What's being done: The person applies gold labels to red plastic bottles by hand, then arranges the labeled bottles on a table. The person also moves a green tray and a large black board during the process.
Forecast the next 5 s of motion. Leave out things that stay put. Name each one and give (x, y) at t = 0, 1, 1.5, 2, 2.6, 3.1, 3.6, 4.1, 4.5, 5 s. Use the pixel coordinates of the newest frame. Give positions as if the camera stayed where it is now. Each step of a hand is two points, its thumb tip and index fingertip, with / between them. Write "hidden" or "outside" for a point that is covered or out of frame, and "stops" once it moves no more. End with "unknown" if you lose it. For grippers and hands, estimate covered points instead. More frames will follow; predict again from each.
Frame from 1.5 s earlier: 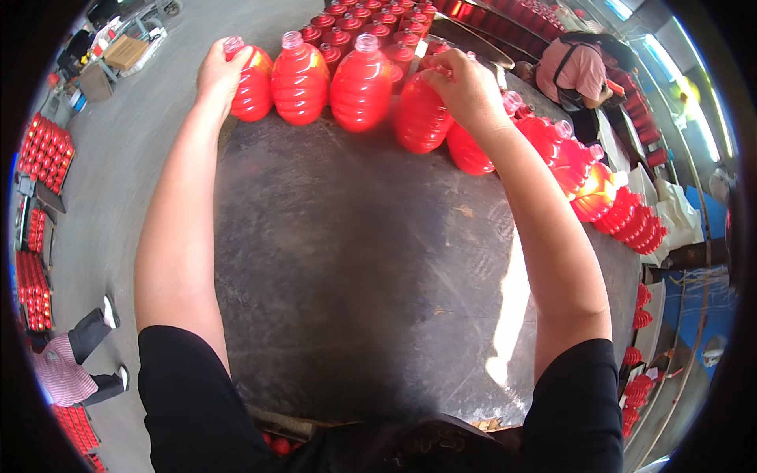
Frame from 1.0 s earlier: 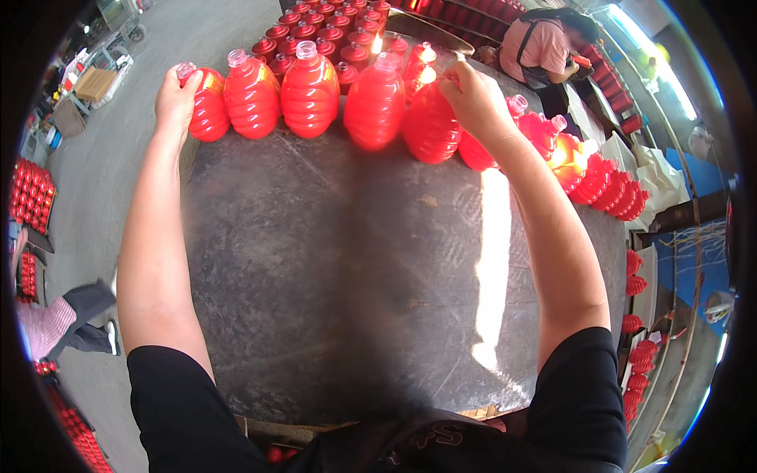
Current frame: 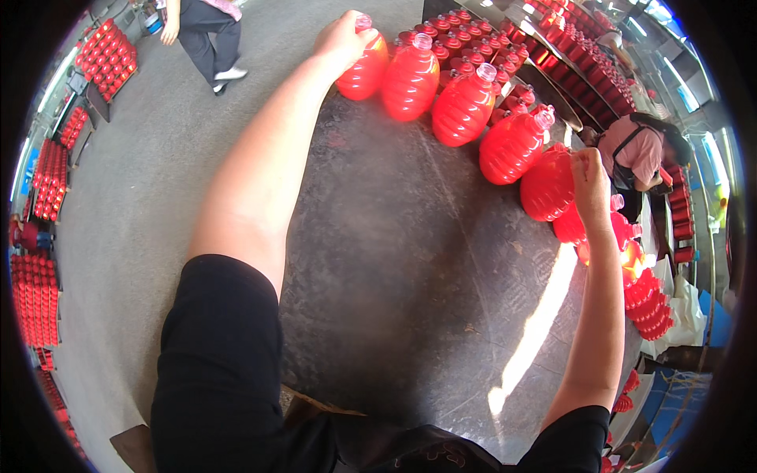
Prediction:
left hand: (372, 31)/(362, 23) (494, 81)/(479, 55) (494, 82)/(481, 64) (434, 50)/(415, 44) (394, 135)/(371, 94) (396, 345)/(387, 305) (364, 352)/(368, 308) (353, 350)/(354, 304) (360, 358)/(361, 312) (631, 258)/(634, 236)
right hand: (577, 156)/(578, 154) (573, 155)/(578, 155) (568, 154)/(575, 156) (568, 154)/(575, 151) (562, 152)/(575, 147) (547, 310)/(574, 280) (592, 366)/(611, 351) (656, 307)/(674, 300) (656, 281)/(663, 268) (644, 256)/(649, 251)

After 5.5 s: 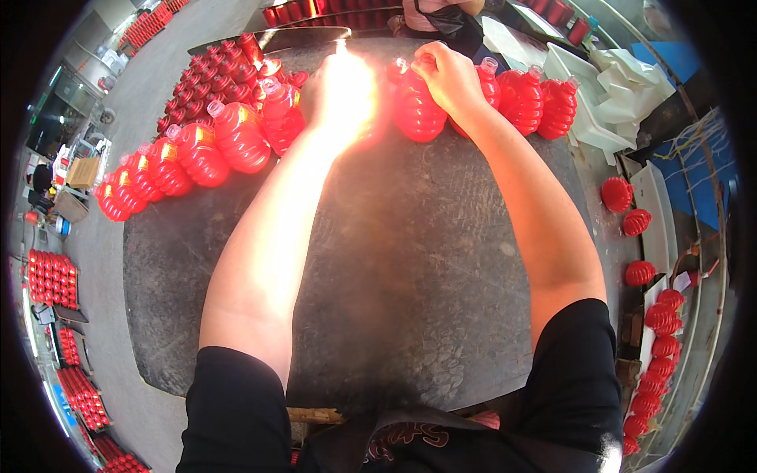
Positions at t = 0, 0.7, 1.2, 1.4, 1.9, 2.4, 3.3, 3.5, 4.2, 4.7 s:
red ribbed plastic bottle: (284, 119) (284, 119) (301, 120) stops
left hand: (363, 76)/(361, 76) (240, 89)/(226, 81) (251, 101)/(240, 95) (254, 98)/(244, 92) (262, 101)/(246, 85) (172, 134)/(164, 128) (118, 158)/(107, 152) (126, 164)/(116, 160) (128, 157)/(125, 160) (130, 158)/(125, 158)
right hand: (412, 63)/(421, 55) (316, 77)/(328, 43) (297, 85)/(303, 66) (300, 85)/(304, 66) (304, 88)/(308, 63) (180, 139)/(185, 116) (201, 127)/(204, 114) (154, 137)/(154, 110) (143, 152)/(143, 144) (146, 154)/(146, 144)

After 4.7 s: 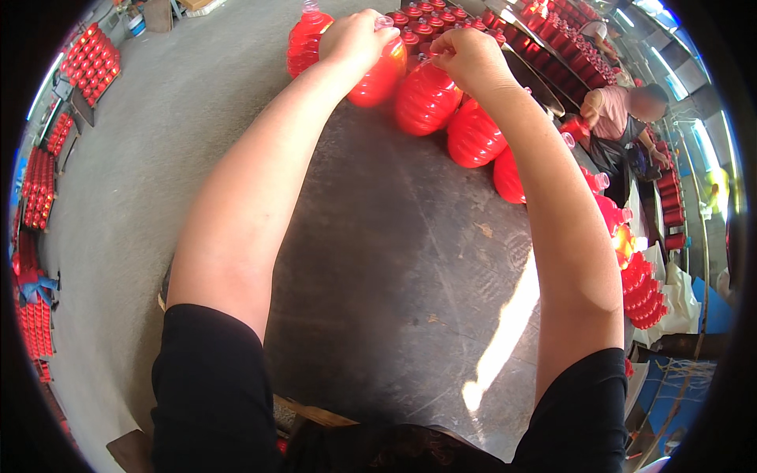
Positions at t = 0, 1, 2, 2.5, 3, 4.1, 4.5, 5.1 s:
left hand: (397, 33)/(376, 23) (333, 49)/(303, 26) (314, 61)/(275, 45) (432, 365)/(452, 313) unknown
right hand: (434, 60)/(437, 49) (490, 267)/(493, 227) (490, 336)/(502, 299) (537, 379)/(552, 357) (641, 314)/(662, 303) (586, 203)/(606, 175) (517, 169)/(532, 127) (526, 292)/(551, 244)

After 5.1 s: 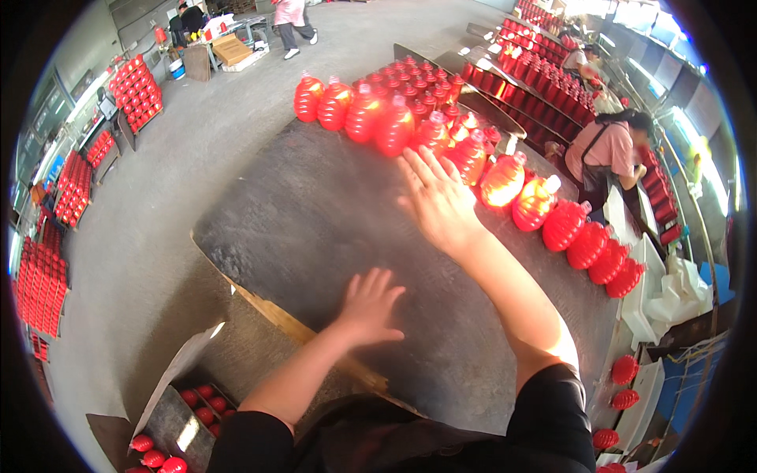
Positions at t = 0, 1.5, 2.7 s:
red ribbed plastic bottle: (623, 370) (628, 376) (609, 427)
red ribbed plastic bottle: (625, 400) (625, 400) (631, 418)
red ribbed plastic bottle: (606, 439) (590, 431) (589, 433)
left hand: (399, 336)/(400, 286) (633, 374)/(640, 357) (634, 414)/(633, 408)
right hand: (406, 199)/(404, 158) (610, 428)/(613, 427) (609, 429)/(615, 426)

